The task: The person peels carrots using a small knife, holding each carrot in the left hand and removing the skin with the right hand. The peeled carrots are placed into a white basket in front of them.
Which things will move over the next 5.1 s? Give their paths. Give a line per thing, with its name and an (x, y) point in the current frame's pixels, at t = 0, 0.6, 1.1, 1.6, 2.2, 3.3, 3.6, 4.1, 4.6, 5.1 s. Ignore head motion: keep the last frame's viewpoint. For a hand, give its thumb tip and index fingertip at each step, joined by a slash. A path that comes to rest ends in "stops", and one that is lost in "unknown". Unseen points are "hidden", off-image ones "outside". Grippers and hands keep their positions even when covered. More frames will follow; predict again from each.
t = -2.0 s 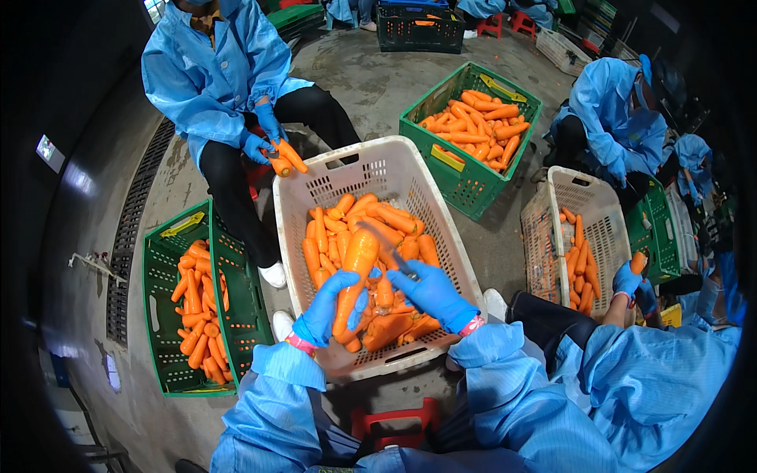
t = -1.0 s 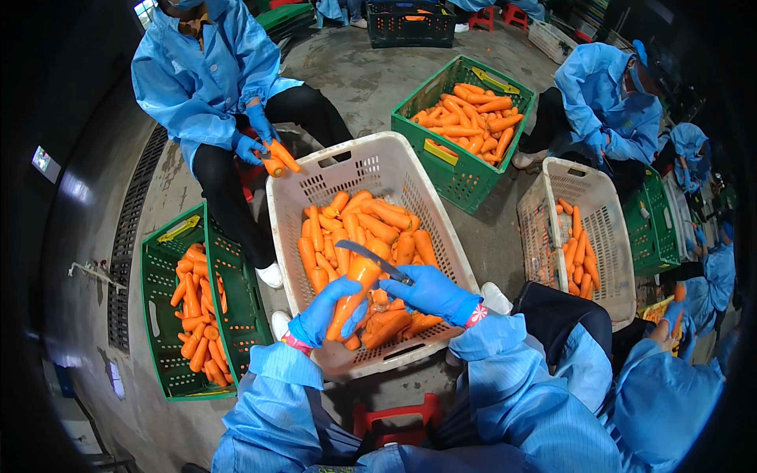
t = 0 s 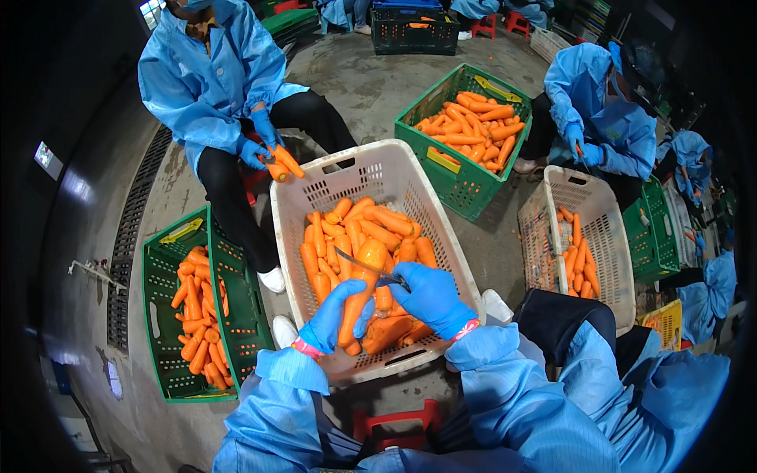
small curved knife: (376, 272) (381, 263) (395, 251) (393, 251) (413, 240) (400, 240) (400, 242) (403, 245) (401, 243) (425, 222)
large tapered carrot: (361, 287) (364, 285) (363, 286) (358, 288) (347, 289) (356, 274) (337, 265) (335, 265) (363, 328) hidden
left hand: (358, 282)/(377, 292) (358, 280)/(381, 288) (359, 278)/(384, 288) (344, 272)/(382, 293) (333, 268)/(364, 304) (363, 273)/(369, 272) (323, 255)/(347, 258) (332, 256)/(342, 258) (366, 305)/(375, 315) (412, 203)/(431, 209)
right hand: (389, 287)/(399, 281) (387, 279)/(396, 274) (393, 274)/(395, 283) (393, 272)/(398, 271) (407, 258)/(409, 264) (420, 261)/(418, 239) (418, 265)/(414, 244) (415, 266)/(412, 248) (416, 260)/(416, 243) (449, 244)/(452, 227)

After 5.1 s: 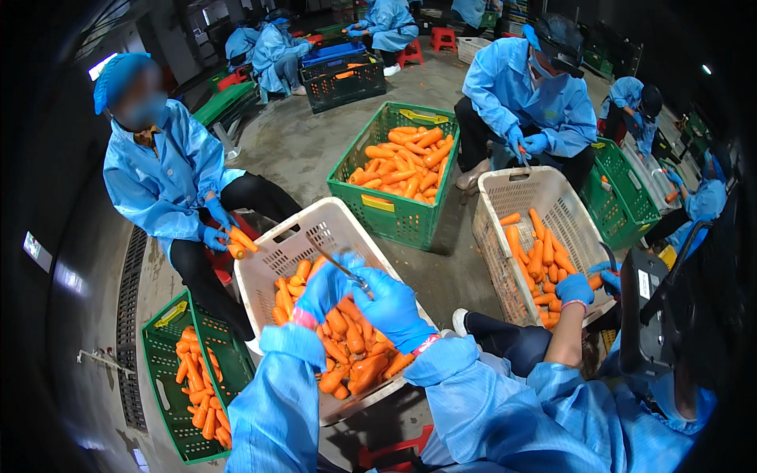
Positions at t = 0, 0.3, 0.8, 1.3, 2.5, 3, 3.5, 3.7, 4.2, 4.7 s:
small curved knife: (343, 268) (357, 272) (333, 288) (331, 301) (346, 287) (339, 285) (345, 275) (353, 270) (347, 273) (348, 277)
thick blunt carrot: hidden hidden hidden hidden (337, 352) (337, 350) (334, 339) (337, 332) (328, 332) (322, 332)
left hand: (345, 252)/(366, 253) (321, 351)/(327, 354) (358, 371)/(358, 373) (370, 384)/(364, 383) (319, 343)/(357, 341) (324, 356)/(350, 338) (322, 356)/(341, 326) (314, 333)/(336, 325) (316, 331)/(337, 333) (311, 327)/(341, 336)
right hand: (369, 283)/(368, 267) (360, 293)/(358, 282) (347, 305)/(345, 293) (348, 314)/(345, 298) (336, 298)/(338, 306) (332, 298)/(331, 303) (333, 292)/(334, 288) (338, 286)/(341, 283) (338, 287)/(337, 290) (339, 291)/(341, 290)

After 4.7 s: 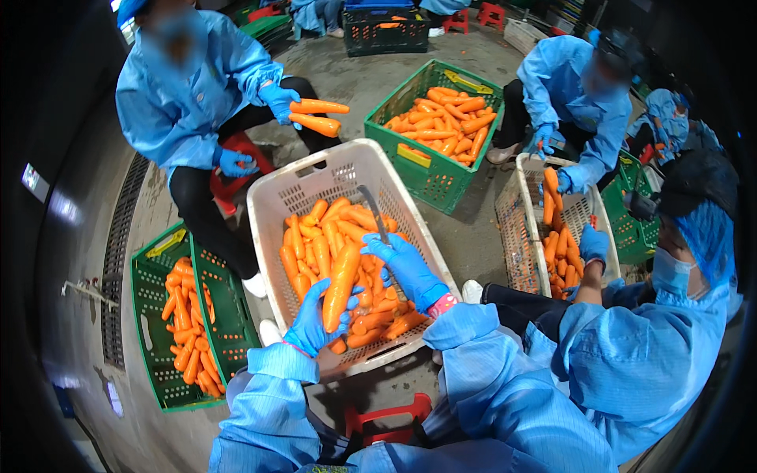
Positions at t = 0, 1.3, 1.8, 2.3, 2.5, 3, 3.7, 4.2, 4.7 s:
small curved knife: (381, 227) (397, 210) (409, 209) (422, 205) (396, 214) (372, 259) (373, 266) (375, 270) (366, 257)
thick blunt carrot: (341, 284) (333, 322) hidden hidden hidden hidden hidden hidden hidden
left hand: (327, 277)/(359, 290) (324, 313)/(341, 324) (355, 247)/(372, 255) (331, 270)/(341, 277) (327, 336)/(326, 338) (348, 343)/(341, 335) (319, 295)/(309, 286) (308, 304)/(301, 284) (317, 311)/(304, 300)
right hand: (371, 241)/(368, 240) (389, 227)/(375, 236) (400, 226)/(383, 225) (411, 221)/(391, 223) (389, 237)/(378, 241) (367, 268)/(372, 264) (384, 279)/(389, 268) (383, 282)/(388, 274) (372, 268)/(379, 263)

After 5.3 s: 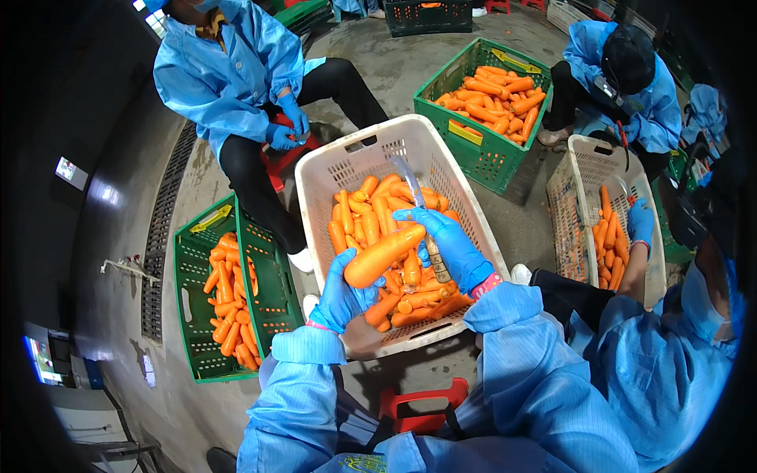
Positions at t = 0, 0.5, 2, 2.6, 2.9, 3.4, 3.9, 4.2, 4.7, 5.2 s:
small curved knife: (422, 210) hidden (411, 197) (409, 198) (406, 210) (407, 212) (422, 206) (427, 219) (429, 215) (496, 139)
thick tapered carrot: (383, 255) (394, 248) (376, 248) (375, 241) (376, 244) (383, 247) (400, 248) (403, 255) (401, 260) (461, 172)
left hand: (349, 250)/(377, 252) (363, 252)/(381, 252) (356, 242)/(387, 246) (360, 240)/(379, 237) (363, 241)/(378, 237) (379, 246)/(384, 237) (382, 248)/(394, 240) (368, 238)/(398, 244) (383, 253)/(404, 259) (375, 260)/(381, 260)
right hand: (418, 210)/(400, 217) (424, 200)/(405, 204) (408, 215)/(406, 215) (423, 227)/(419, 190) (424, 232)/(419, 193) (418, 233)/(417, 199) (417, 219)/(414, 217) (420, 213)/(407, 220) (410, 221)/(407, 229) (461, 177)/(471, 163)

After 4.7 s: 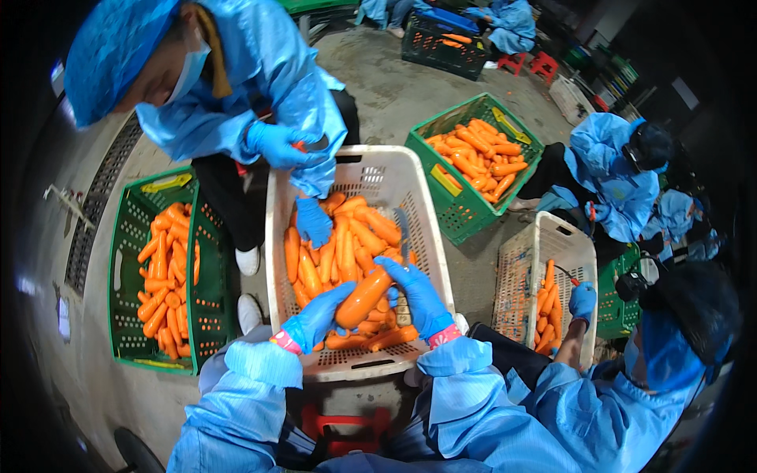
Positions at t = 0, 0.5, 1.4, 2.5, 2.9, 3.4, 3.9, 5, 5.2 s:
small curved knife: (405, 260) (490, 210) (442, 224) (386, 247) (386, 246) (450, 235) (437, 242) (421, 234) (417, 233)
thick tapered carrot: (364, 296) (449, 230) hidden hidden hidden hidden hidden hidden hidden
long thick carrot: hidden hidden hidden hidden hidden (346, 293) (388, 293) (371, 294) (365, 298)
left hand: (347, 285)/(364, 293) (336, 289)/(339, 288) (345, 314)/(336, 304) (316, 328)/(306, 318) (316, 331)/(306, 321) (327, 319)/(331, 309) (372, 317)/(385, 304) (349, 280)/(374, 304) (345, 280)/(366, 296)
right hand: (385, 262)/(378, 267) (449, 235)/(459, 224) (421, 240)/(422, 229) (387, 262)/(389, 246) (385, 264)/(388, 247) (434, 240)/(437, 226) (429, 240)/(407, 233) (413, 240)/(396, 237) (410, 243)/(395, 249)

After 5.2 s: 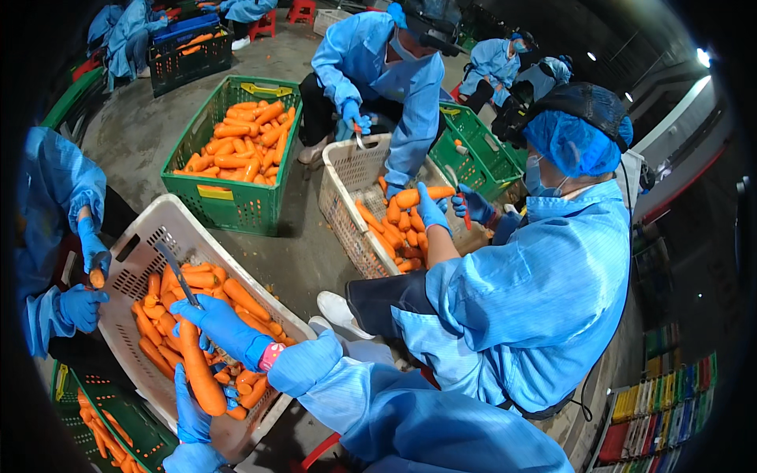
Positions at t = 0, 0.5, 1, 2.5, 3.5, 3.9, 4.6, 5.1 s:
small curved knife: (183, 284) (182, 290) (177, 289) (192, 285) (182, 313) (240, 220) (241, 270) (194, 322)
long thick carrot: (199, 369) (200, 367) (196, 370) (198, 360) (209, 375) (194, 162) hidden hidden
left hand: (180, 363)/(210, 360) (185, 364)/(210, 363) (182, 367)/(208, 367) (185, 360)/(212, 356) (202, 370)/(219, 367) (216, 383)/(215, 376) (226, 387)/(219, 379) (231, 391)/(224, 389)
right hand: (180, 301)/(181, 312) (176, 308)/(175, 315) (173, 308)/(173, 314) (183, 295)/(179, 298) (183, 344)/(184, 334) (218, 258)/(236, 204) (221, 280)/(218, 258) (178, 334)/(174, 318)

